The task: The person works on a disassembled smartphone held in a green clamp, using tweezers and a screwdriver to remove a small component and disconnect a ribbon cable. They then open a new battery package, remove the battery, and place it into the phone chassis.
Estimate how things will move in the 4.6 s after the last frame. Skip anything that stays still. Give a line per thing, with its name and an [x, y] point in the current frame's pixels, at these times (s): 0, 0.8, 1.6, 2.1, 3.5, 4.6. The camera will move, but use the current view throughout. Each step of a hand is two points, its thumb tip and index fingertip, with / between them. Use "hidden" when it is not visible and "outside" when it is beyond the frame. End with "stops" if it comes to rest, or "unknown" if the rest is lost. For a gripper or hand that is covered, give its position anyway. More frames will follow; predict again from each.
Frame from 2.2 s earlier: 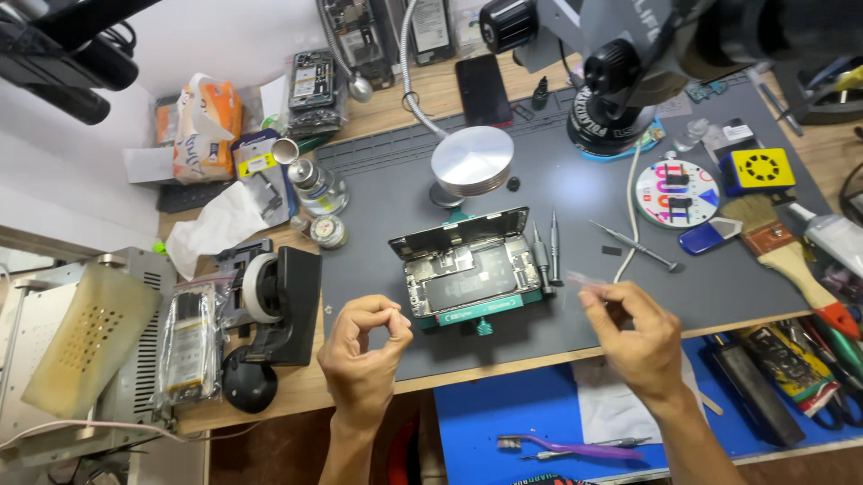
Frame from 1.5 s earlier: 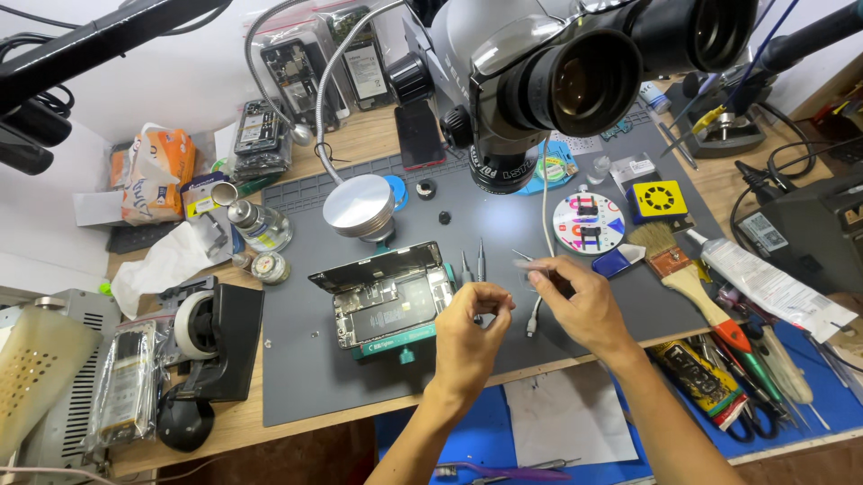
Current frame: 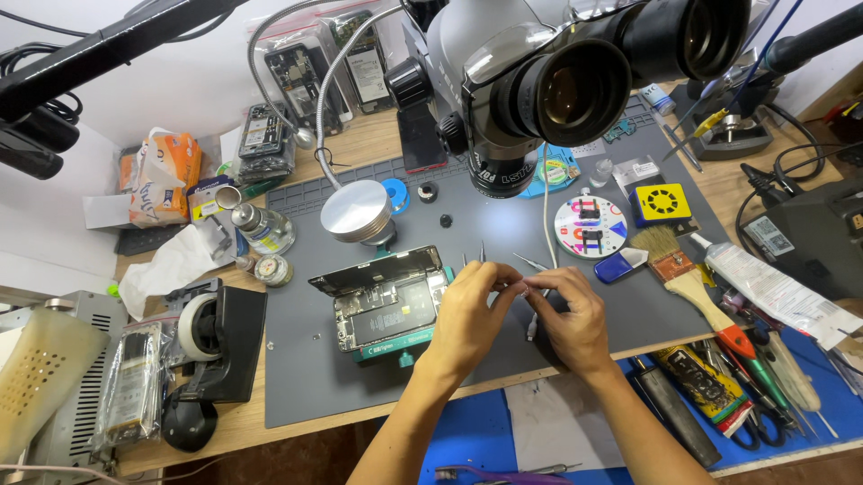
left hand: [523, 286]/[516, 279] [511, 281]/[509, 276] [515, 289]/[516, 283] [511, 295]/[514, 293] [497, 288]/[514, 282] [319, 342]/[316, 348]
right hand: [524, 289]/[526, 283] [521, 289]/[518, 279] [522, 291]/[532, 291] [517, 297]/[526, 299] [531, 287]/[540, 271] [534, 285]/[533, 281]

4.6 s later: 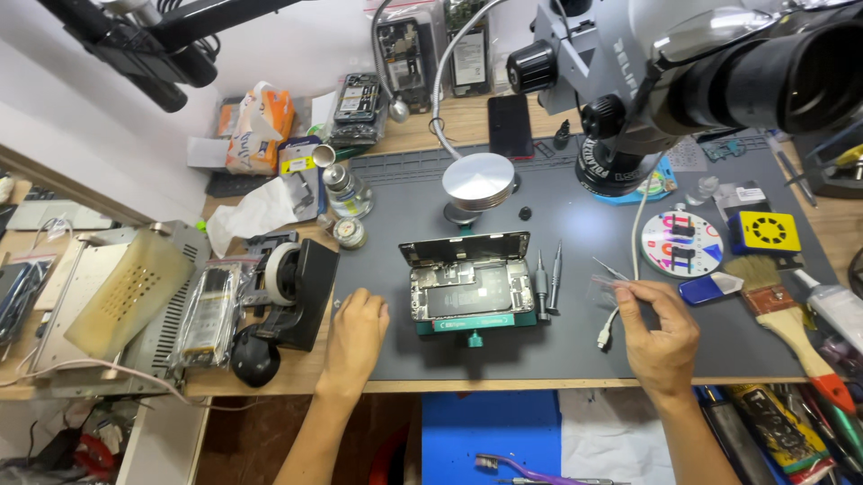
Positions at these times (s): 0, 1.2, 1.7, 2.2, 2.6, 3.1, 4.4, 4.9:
small clear plastic bag: [605, 287] [609, 284] [619, 290] [621, 292] [608, 294] [609, 291] [364, 288] [371, 285]
left hand: [383, 310]/[379, 315] [512, 323]/[506, 315] [619, 308]/[628, 299] [616, 293]/[623, 292] [606, 291]/[603, 292] [590, 293]/[598, 276] [355, 282]/[356, 270] [359, 284]/[361, 272]
right hand: [622, 291]/[621, 287] [621, 294]/[622, 276] [617, 300]/[621, 300] [620, 298]/[633, 299] [611, 302]/[622, 300] [625, 295]/[625, 291] [574, 170]/[583, 155] [582, 168]/[563, 153]

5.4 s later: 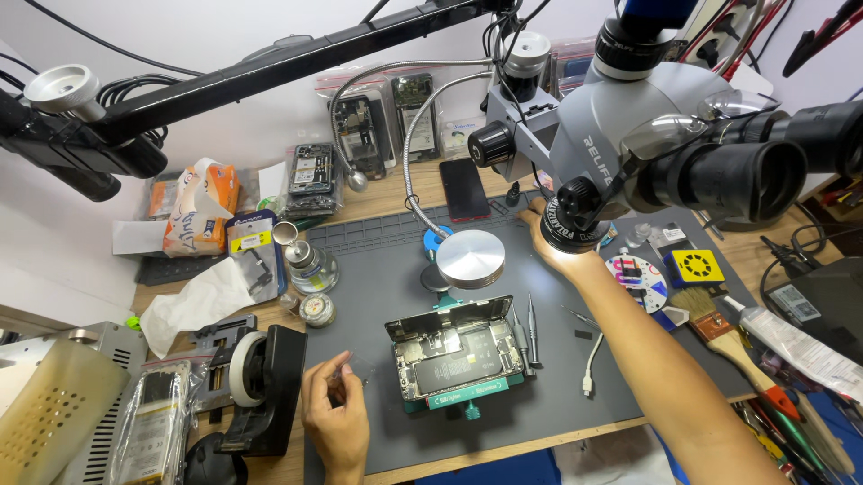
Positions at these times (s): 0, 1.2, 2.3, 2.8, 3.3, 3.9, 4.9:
right hand: [540, 222]/[518, 216] [529, 208]/[532, 214] [545, 246]/[538, 238] [524, 216]/[547, 230] [524, 211]/[532, 221] [534, 207]/[532, 220] [527, 226]/[533, 230]

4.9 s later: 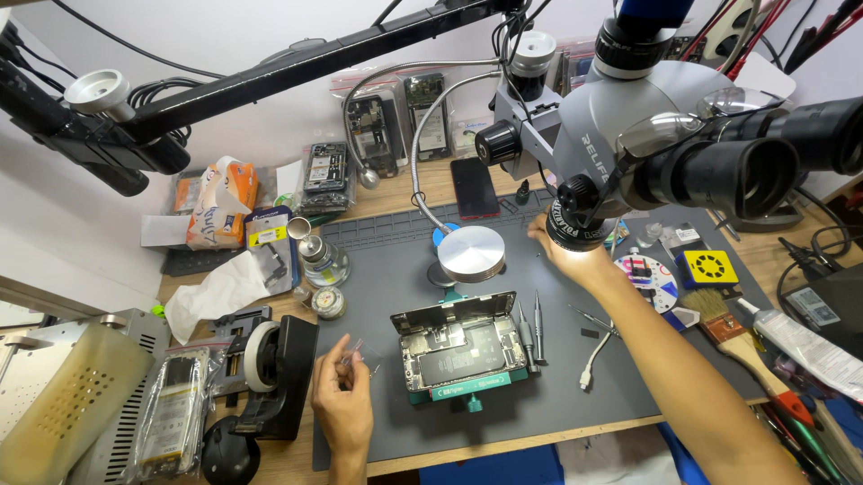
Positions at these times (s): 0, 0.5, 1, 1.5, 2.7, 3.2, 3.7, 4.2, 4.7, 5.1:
small clear plastic bag: [365, 360] [366, 356] [437, 421] [592, 364] [602, 358] [605, 389] [567, 298] [550, 275] stops
left hand: [354, 357]/[349, 339] [353, 356]/[345, 341] [435, 420]/[428, 416] [611, 371]/[599, 355] [608, 364]/[602, 332] [606, 385]/[611, 388] [488, 413]/[493, 392] [378, 371]/[374, 350] [382, 377]/[380, 356] [383, 378]/[384, 359]
right hand: [535, 226]/[542, 230] [542, 255]/[550, 253] [574, 300]/[578, 299] [621, 341]/[616, 314] [622, 358]/[614, 346] [619, 387]/[620, 390] [572, 288]/[568, 281] [607, 300]/[604, 295] [619, 314]/[620, 314] [598, 324]/[600, 321]

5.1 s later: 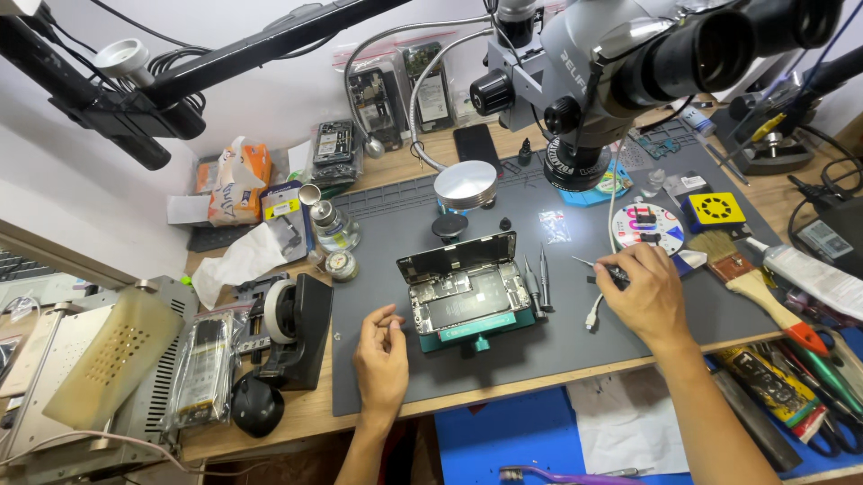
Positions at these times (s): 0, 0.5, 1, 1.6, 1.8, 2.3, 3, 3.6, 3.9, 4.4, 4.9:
blue battery tin base: [286, 218] [286, 218] [286, 218] [286, 218] [286, 218] [286, 218] [284, 217] [255, 174] [255, 169] [255, 169] [226, 221]
left hand: [394, 325]/[394, 309] [395, 327]/[396, 311] [398, 327]/[400, 312] [398, 324]/[401, 309] [398, 324]/[402, 309] [397, 323]/[401, 309] [288, 210]/[277, 208] [286, 187]/[230, 184] [291, 190]/[231, 161] [290, 189]/[230, 145] [303, 221]/[184, 183]
right hand: [603, 267]/[604, 263] [600, 268]/[600, 260] [583, 264]/[579, 257] [471, 304]/[460, 277] [474, 306]/[460, 279] [478, 306]/[465, 278] [567, 281]/[548, 289] [556, 278]/[542, 285] [557, 276]/[544, 283] [554, 275]/[544, 283] [572, 277]/[558, 281]

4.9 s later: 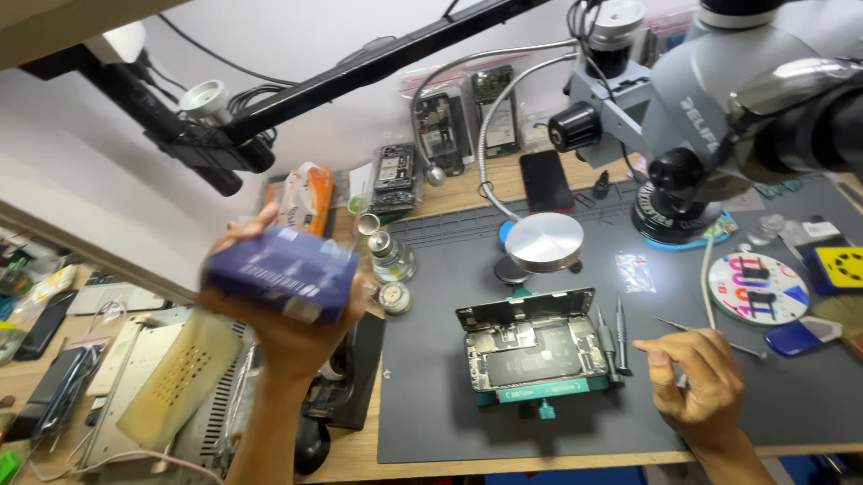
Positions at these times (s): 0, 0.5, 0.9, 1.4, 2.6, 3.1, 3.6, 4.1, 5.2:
blue battery tin base: [280, 276] [548, 425] [653, 435] [685, 441] [680, 457] [661, 423] [674, 430] [686, 445] [715, 484]
blue battery tin lid: [280, 269] [549, 417] [670, 430] [701, 438] [854, 368] [758, 364] [697, 383] [703, 403] [709, 398]
black foam insert: hidden hidden hidden hidden outside [733, 456] [732, 424] [787, 421] hidden
new battery in plastic wrap: hidden hidden hidden hidden [668, 445] [654, 416] [659, 420] [690, 451] outside
left hand: [358, 282]/[240, 250] [555, 450]/[492, 394] outside/[612, 364] outside/[663, 357] [695, 449]/[709, 440] [709, 452]/[722, 408] [709, 438]/[714, 409] [663, 406]/[708, 418] [679, 433]/outside
right hand: [659, 347]/[638, 347] outside/[617, 400] outside/[667, 410] outside/[691, 415] outside [808, 425]/outside [857, 419]/[857, 414] [806, 428]/[819, 418] [725, 453]/[742, 448]

